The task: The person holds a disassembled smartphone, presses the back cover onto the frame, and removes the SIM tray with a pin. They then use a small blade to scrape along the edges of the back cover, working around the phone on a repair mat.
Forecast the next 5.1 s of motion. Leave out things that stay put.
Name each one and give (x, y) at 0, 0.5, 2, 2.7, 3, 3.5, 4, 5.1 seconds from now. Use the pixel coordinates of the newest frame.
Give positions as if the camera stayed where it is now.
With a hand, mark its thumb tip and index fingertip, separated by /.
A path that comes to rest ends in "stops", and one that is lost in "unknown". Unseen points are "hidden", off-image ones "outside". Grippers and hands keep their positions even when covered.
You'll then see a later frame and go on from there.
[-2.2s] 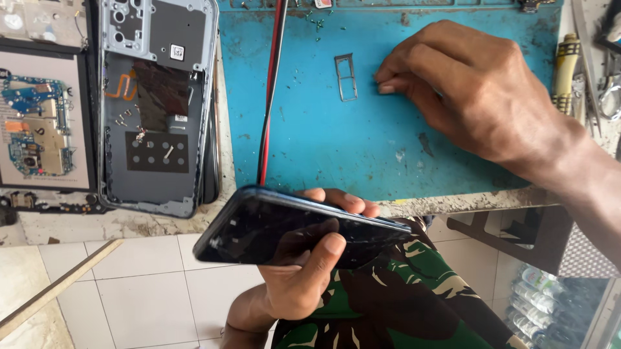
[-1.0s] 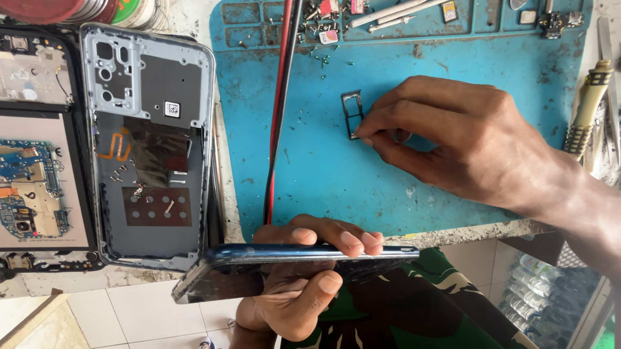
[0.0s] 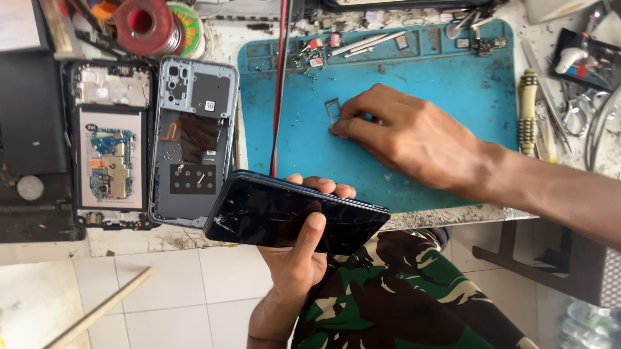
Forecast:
dark blue Vivo smartphone: (294, 214) (292, 214) (297, 281) (317, 211) (331, 214) (330, 211) (324, 203) (335, 181)
SIM tray: (334, 114) (336, 121) hidden (276, 123) stops
red and white SIM card: (340, 130) (341, 132) hidden (277, 136) stops
left hand: (322, 217)/(297, 179) (316, 215)/(292, 177) (306, 300)/(274, 271) (345, 230)/(318, 187) (371, 242)/(349, 191) (370, 240)/(349, 195) (361, 228)/(341, 187) (376, 193)/(358, 167)
right hand: (362, 143)/(339, 127) (343, 132)/(332, 103) (271, 135)/(271, 119) (428, 264)/(406, 242) (440, 275)/(425, 257) (431, 274)/(414, 259) (424, 261)/(403, 236) (416, 228)/(408, 217)

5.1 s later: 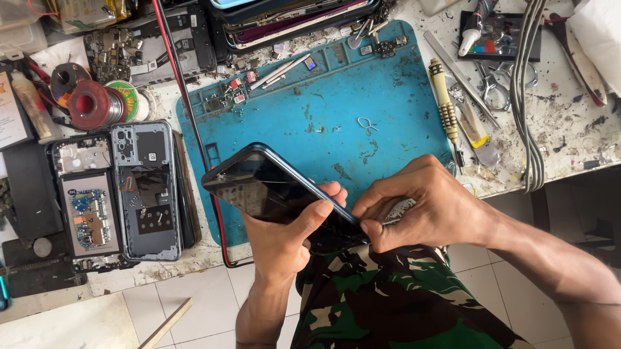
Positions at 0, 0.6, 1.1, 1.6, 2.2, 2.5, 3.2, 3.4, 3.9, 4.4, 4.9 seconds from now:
dark blue Vivo smartphone: (286, 197) (293, 193) (307, 200) (313, 202) (327, 212) (331, 211) (334, 218) (343, 210) (330, 211) (353, 234) (342, 220)
left hand: (326, 202)/(309, 180) (334, 204)/(314, 178) (354, 209)/(333, 176) (363, 216)/(345, 176) (378, 229)/(367, 198) (378, 231)/(371, 197) (380, 242)/(374, 212) (379, 238)/(360, 207) (333, 204)/(346, 184) (360, 207)/(370, 191) (342, 183)/(354, 181)
right hand: (372, 228)/(362, 218) (357, 208)/(333, 155) (337, 173)/(302, 137) (342, 171)/(319, 154) (367, 183)/(369, 176) (376, 184)/(373, 181) (380, 193)/(371, 155) (401, 167)/(388, 151) (406, 241)/(408, 200) (400, 266)/(387, 255) (399, 293)/(394, 289)

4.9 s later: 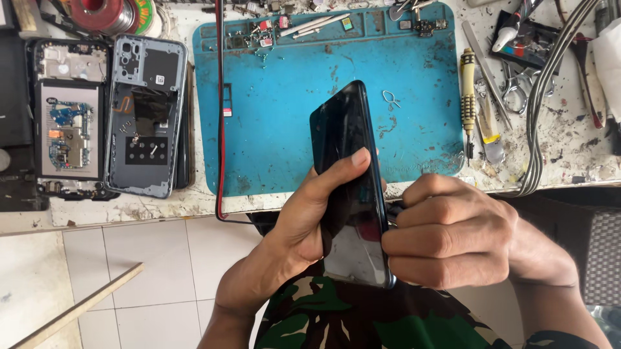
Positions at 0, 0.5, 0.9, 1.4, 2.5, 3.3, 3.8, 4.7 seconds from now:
dark blue Vivo smartphone: (351, 186) (352, 179) (353, 171) (358, 162) (356, 147) (345, 193) (351, 217) (366, 227)
left hand: (357, 151)/(368, 152) (354, 141)/(365, 155) (350, 127)/(365, 144) (351, 112)/(366, 119) (339, 103)/(352, 113) (371, 260)/(306, 93) (401, 321)/(391, 171) (419, 283)/(352, 149)
right hand: (398, 265)/(395, 259) (399, 261)/(397, 251) (404, 243)/(400, 245) (415, 204)/(408, 225) (424, 197)/(437, 221) (455, 176)/(463, 172) (474, 224)/(513, 210) (464, 214)/(519, 203)

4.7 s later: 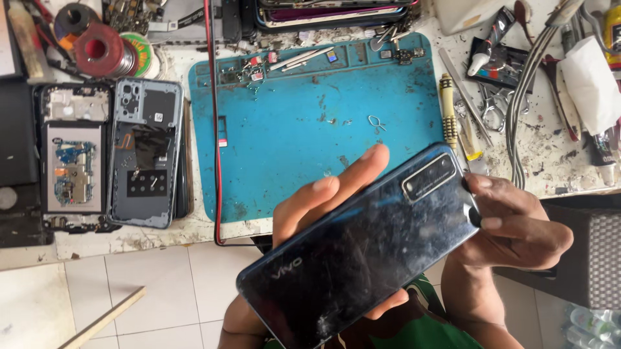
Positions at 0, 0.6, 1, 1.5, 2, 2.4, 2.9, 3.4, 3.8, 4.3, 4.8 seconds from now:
dark blue Vivo smartphone: (359, 247) (356, 264) (391, 267) (405, 260) (401, 267) (399, 262) (393, 267) (385, 267) (388, 269) (400, 269) (394, 269)
left hand: (409, 303)/(338, 178) (377, 333)/(338, 230) (423, 312)/(362, 264) (386, 313)/(420, 331) (390, 326)/(413, 341) (388, 313)/(411, 334) (399, 326)/(381, 290) (406, 330)/(369, 323) (407, 321)/(363, 323) (395, 298)/(361, 272) (390, 282)/(373, 251)
right hand: (454, 228)/(506, 216) (456, 254)/(500, 235) (453, 238)/(489, 221) (451, 221)/(484, 215) (417, 261)/(468, 190) (408, 247)/(418, 189) (429, 223)/(412, 176) (426, 224)/(415, 178) (422, 231)/(423, 184) (460, 230)/(458, 189) (459, 222)/(468, 182)

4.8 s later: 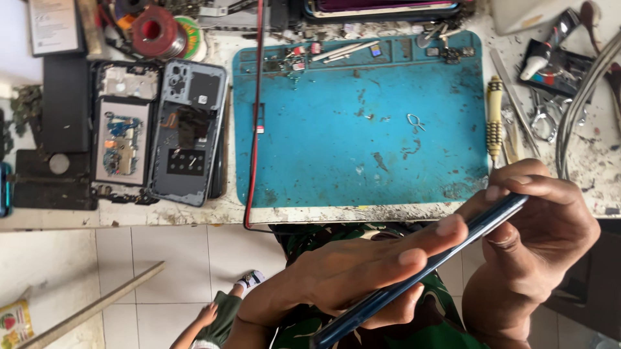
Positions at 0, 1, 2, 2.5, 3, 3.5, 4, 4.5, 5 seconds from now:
dark blue Vivo smartphone: (422, 271) (427, 231) (403, 242) (369, 238) (351, 230) (342, 223) (338, 220) (333, 211) (314, 195)
left hand: (416, 284)/(409, 250) (454, 304)/(381, 164) (446, 292)/(430, 190) (439, 287)/(398, 158) (386, 277)/(337, 158) (373, 276)/(330, 171) (375, 271)/(332, 175) (375, 242)/(308, 158) (366, 226)/(283, 153)
right hand: (496, 232)/(509, 191) (509, 189)/(518, 160) (484, 182)/(477, 165) (459, 188)/(450, 172) (432, 186)/(422, 176) (422, 185)/(413, 177) (417, 187)/(415, 177) (412, 183)/(404, 175) (419, 184)/(416, 171)

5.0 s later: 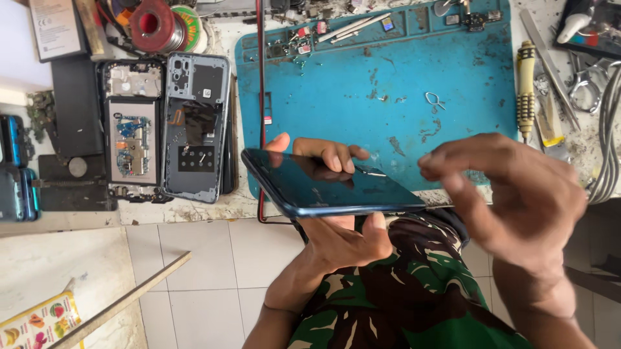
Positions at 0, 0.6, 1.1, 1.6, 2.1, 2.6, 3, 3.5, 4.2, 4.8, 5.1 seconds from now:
dark blue Vivo smartphone: (328, 186) (345, 215) (362, 221) (369, 219) (374, 216) (378, 222) (386, 224) (390, 226) (372, 200) (352, 193) (342, 190)
left hand: (384, 216)/(293, 143) (389, 259)/(308, 173) (389, 246)/(307, 174) (411, 245)/(319, 178) (436, 250)/(329, 182) (437, 257)/(331, 188) (438, 258)/(338, 192) (438, 248)/(343, 195) (448, 217)/(322, 173) (350, 198)/(320, 161) (407, 217)/(300, 161)
right hand: (441, 168)/(437, 154) (401, 273)/(388, 222) (428, 296)/(397, 235) (450, 311)/(414, 242) (455, 314)/(426, 248) (457, 311)/(433, 258) (463, 287)/(448, 262) (471, 281)/(463, 264) (474, 262)/(487, 245) (471, 279)/(462, 229) (458, 252)/(473, 224)

